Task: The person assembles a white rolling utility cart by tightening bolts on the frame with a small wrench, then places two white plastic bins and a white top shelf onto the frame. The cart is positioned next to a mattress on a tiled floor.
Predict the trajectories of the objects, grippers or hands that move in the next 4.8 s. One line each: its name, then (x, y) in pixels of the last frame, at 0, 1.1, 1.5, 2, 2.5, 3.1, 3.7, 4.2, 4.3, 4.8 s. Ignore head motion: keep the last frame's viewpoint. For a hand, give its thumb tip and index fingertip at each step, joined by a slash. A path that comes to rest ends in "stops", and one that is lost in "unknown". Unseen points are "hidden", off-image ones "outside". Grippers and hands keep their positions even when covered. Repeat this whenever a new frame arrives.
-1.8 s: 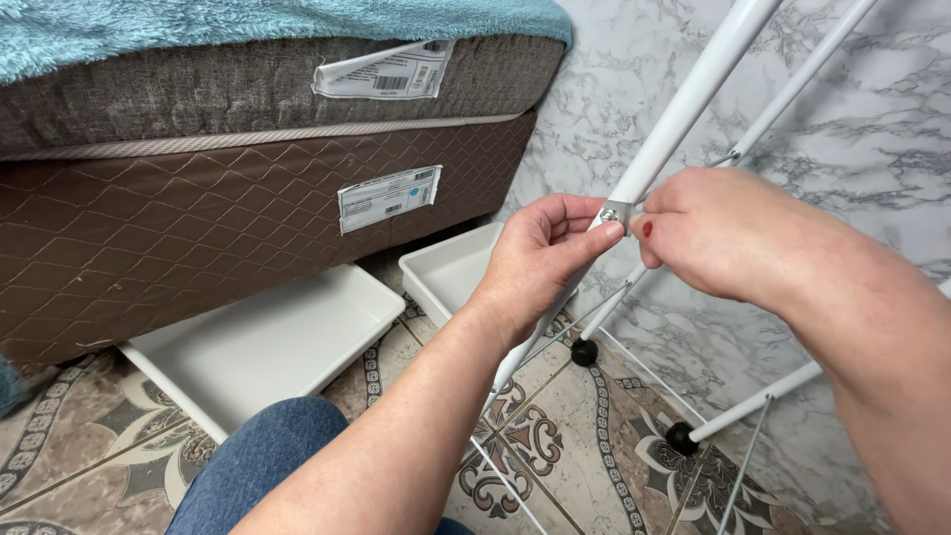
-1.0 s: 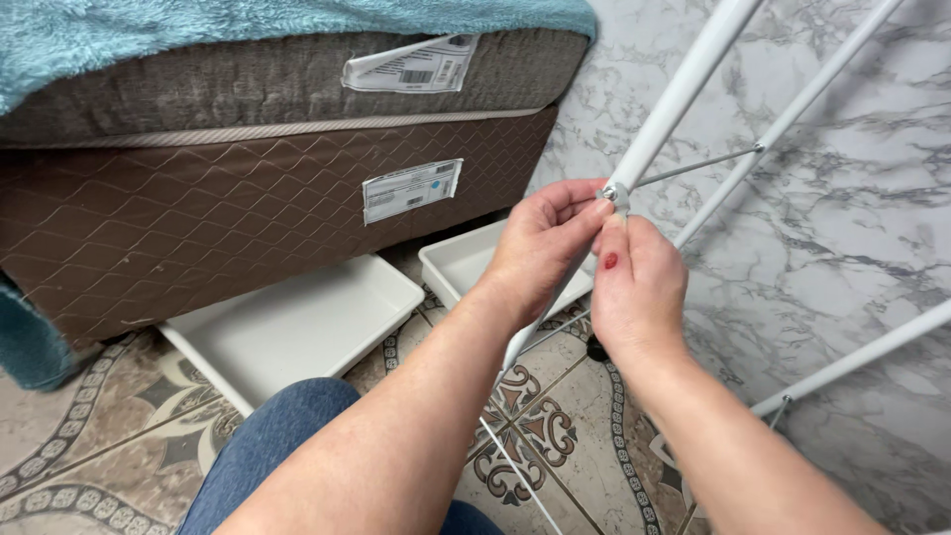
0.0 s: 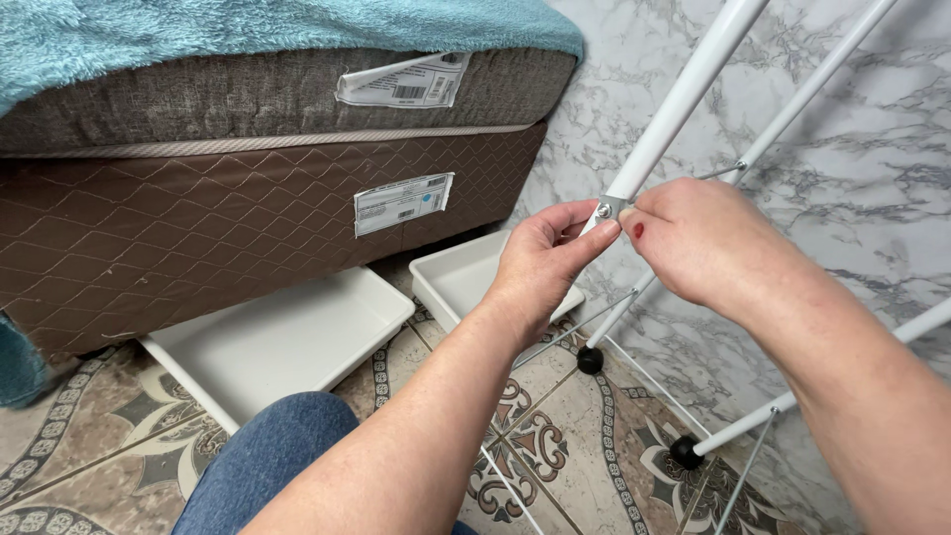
small metal wrench: (618, 210) (503, 489) (520, 485) (517, 418) (515, 409) (524, 420) (514, 403) (518, 405) (511, 412) (541, 530)
left hand: (613, 229)/(608, 212) (491, 462)/(483, 447) (509, 413)/(493, 410) (514, 408)/(504, 387) (520, 420)/(514, 391) (495, 405)/(518, 390) (494, 402)/(517, 385) (491, 392)/(517, 386) (493, 397)/(517, 387) (513, 404)/(502, 401)
right hand: (635, 220)/(639, 233) (520, 507)/(539, 521) (527, 496)/(549, 508) (524, 426)/(538, 437) (526, 423)/(540, 433) (524, 435)/(537, 452) (511, 412)/(523, 427) (526, 417)/(539, 428) (521, 425)/(530, 433) outside

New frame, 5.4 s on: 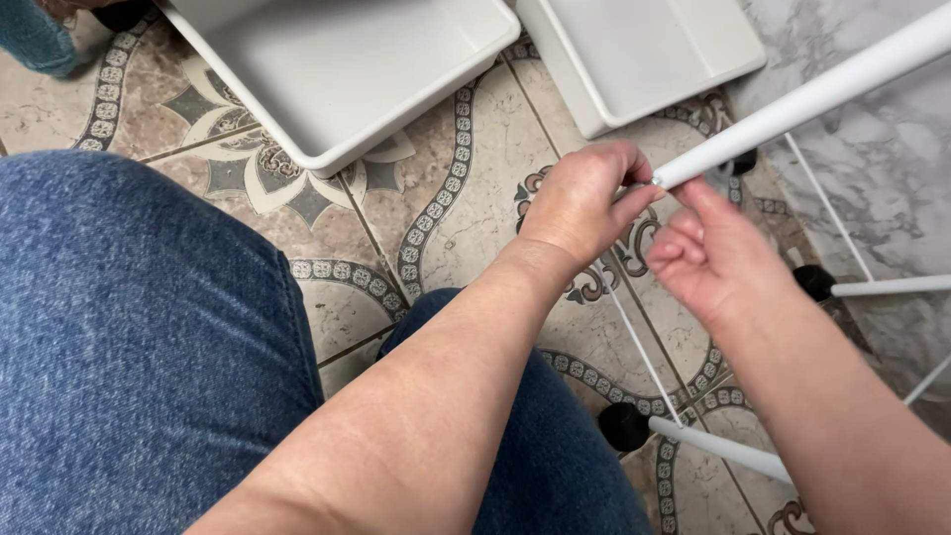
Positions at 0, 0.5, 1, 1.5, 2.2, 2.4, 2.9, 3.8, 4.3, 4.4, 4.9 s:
small metal wrench: (716, 181) (695, 224) (674, 265) (695, 222) (724, 160) (724, 207) (736, 198) (704, 234) (687, 254) (682, 247) (660, 202)
left hand: (652, 194)/(636, 185) (650, 198)/(636, 186) (656, 207)/(645, 189) (670, 204)/(645, 181) (675, 210)/(652, 191) (673, 210)/(653, 187) (673, 213)/(657, 190) (672, 215)/(655, 192) (658, 217)/(655, 187) (648, 220)/(654, 187) (643, 207)/(651, 185)
right hand: (689, 174)/(671, 181) (663, 182)/(664, 187) (677, 278)/(681, 288) (688, 182)/(693, 192) (739, 196)/(717, 212) (727, 223)/(729, 228) (712, 205)/(710, 191) (703, 197)/(715, 193) (685, 271)/(693, 297) (683, 267)/(691, 290) (666, 215)/(674, 235)

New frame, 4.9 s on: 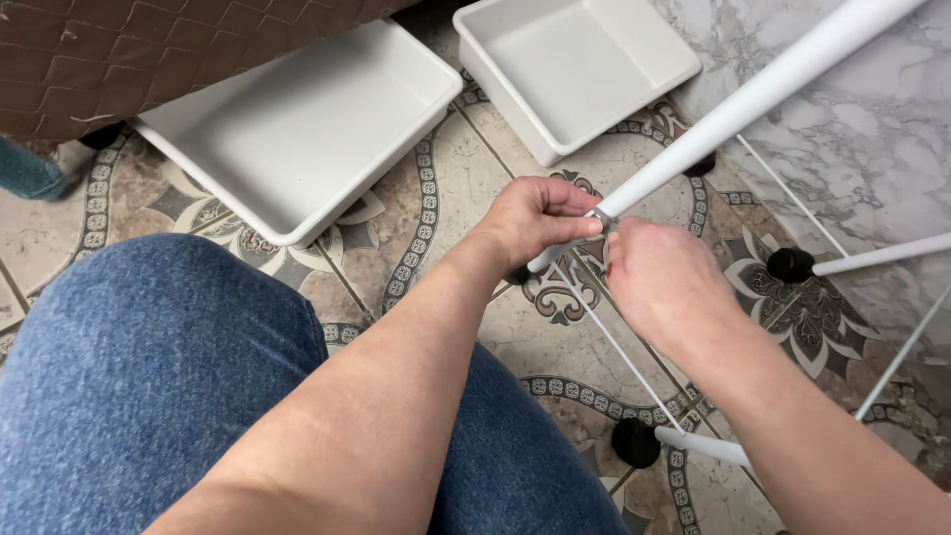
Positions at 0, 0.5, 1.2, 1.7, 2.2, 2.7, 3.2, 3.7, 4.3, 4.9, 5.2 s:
small metal wrench: (608, 226) (601, 225) (601, 205) (616, 227) (604, 213) (609, 215) (603, 211) (608, 211) (617, 245) (607, 214) (604, 221)
left hand: (597, 232)/(602, 210) (595, 216)/(595, 195) (598, 222)/(591, 194) (605, 234)/(603, 197) stops
right hand: (615, 238)/(629, 254) (586, 229)/(588, 245) (610, 223)/(622, 231) (614, 246)/(629, 264) (598, 227)/(596, 246) (616, 236)/(630, 250) (597, 232)/(604, 250) (611, 232)/(625, 249) (620, 262)/(630, 278) (606, 230)/(617, 246) (601, 244)/(600, 270)

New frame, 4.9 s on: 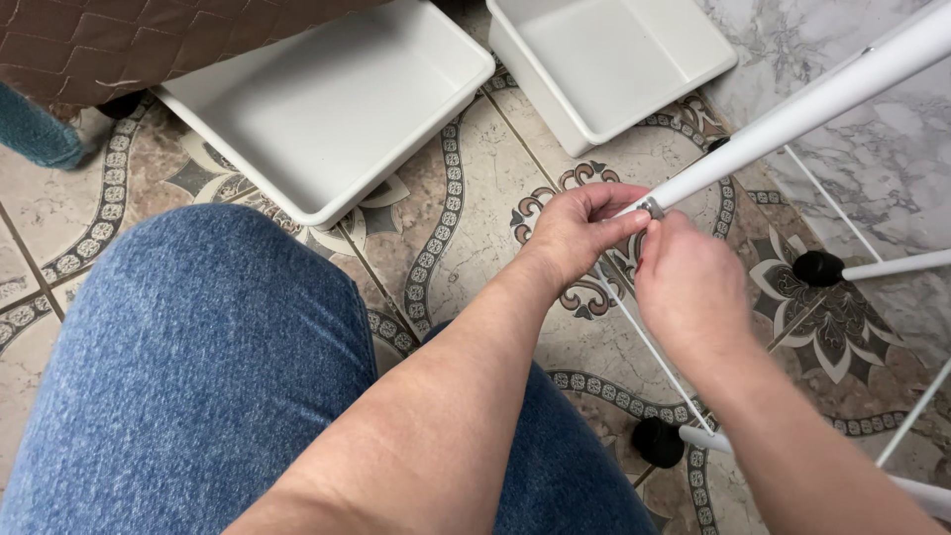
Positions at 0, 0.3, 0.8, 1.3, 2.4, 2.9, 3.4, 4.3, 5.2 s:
small metal wrench: (654, 211) (652, 218) (668, 216) (657, 210) (646, 222) (652, 210) (661, 216) (663, 208) (674, 218)
left hand: (650, 220)/(650, 196) (657, 235)/(654, 194) (658, 237)/(656, 199) (659, 225)/(654, 196) (662, 238)/(651, 197) (655, 225)/(647, 199) (663, 232)/(652, 192) (657, 221)/(654, 192) (656, 225)/(654, 183)
right hand: (653, 228)/(661, 245) (647, 242)/(643, 268) (675, 233)/(696, 257) (644, 221)/(633, 247) (646, 250)/(644, 272) (654, 231)/(668, 251) (662, 246)/(669, 260) (661, 226)/(664, 250) (673, 238)/(687, 256)

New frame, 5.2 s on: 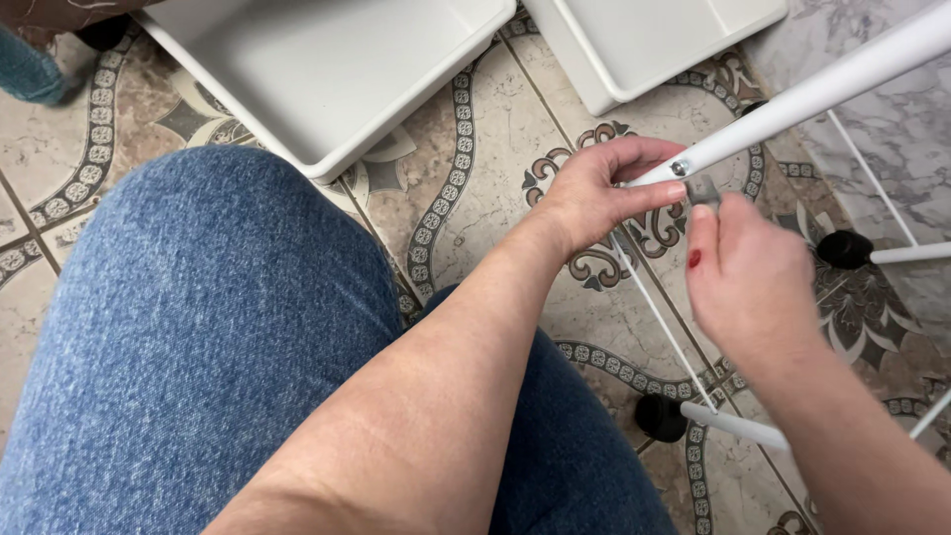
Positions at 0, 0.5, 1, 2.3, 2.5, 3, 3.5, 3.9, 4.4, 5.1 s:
small metal wrench: (703, 192) (691, 176) (667, 170) (675, 165) (679, 163) (690, 160) (666, 165) (694, 155) (685, 168) (676, 159)
left hand: (684, 198)/(684, 153) (687, 189)/(679, 159) (683, 187)/(673, 154) (697, 191)/(680, 148) (698, 196)/(678, 145) (692, 184)/(678, 147) (695, 189)/(676, 140) (689, 174)/(682, 138) (678, 175)/(681, 146) (698, 179)/(694, 144)
right hand: (702, 212)/(713, 232) (697, 195)/(717, 221) (661, 183)/(647, 199) (670, 187)/(651, 175) (658, 205)/(640, 228) (699, 185)/(717, 211) (656, 196)/(643, 204) (696, 174)/(704, 200) (674, 184)/(661, 212) (655, 172)/(636, 162)

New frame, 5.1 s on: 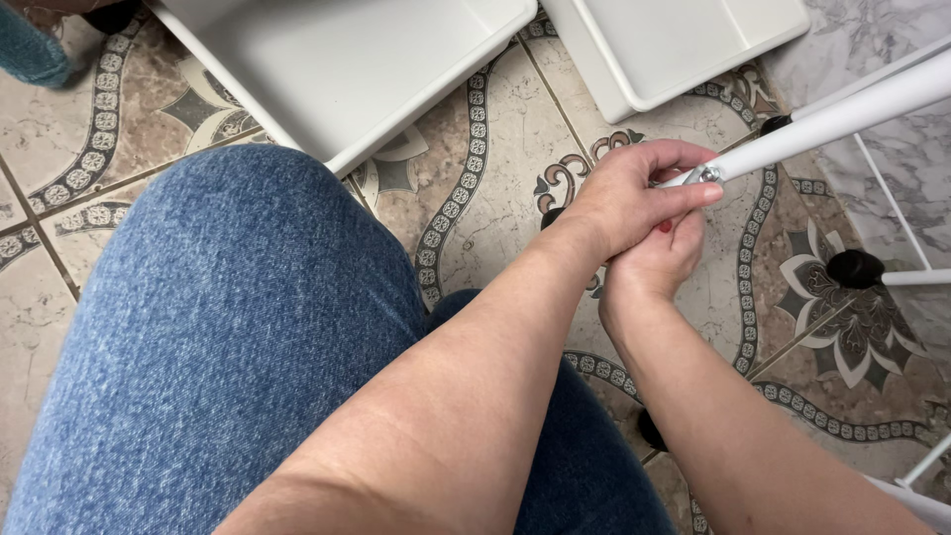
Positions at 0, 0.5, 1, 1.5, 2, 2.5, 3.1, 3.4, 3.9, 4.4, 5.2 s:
small metal wrench: (698, 177) (706, 157) hidden hidden hidden (653, 202) (727, 266) (725, 232) (889, 486) (916, 503) (917, 430)
left hand: (723, 199)/(718, 163) (738, 192)/(715, 147) (741, 192)/(714, 132) (706, 155)/(671, 157) (709, 145)/(680, 139) (691, 152)/(675, 151) (716, 139)/(703, 124) (677, 172)/(658, 169) (873, 436)/(853, 371) (918, 419)/(892, 381) (882, 430)/(868, 378)
right hand: (677, 188)/(656, 177) (686, 169)/(650, 141) (686, 138)/(663, 180) (682, 139)/(663, 152) (687, 116)/(677, 127) (657, 207)/(646, 221) (734, 267)/(722, 294) (738, 201)/(733, 254) (897, 507)/(876, 494) (906, 516)/(872, 511) (934, 459)/(930, 464)

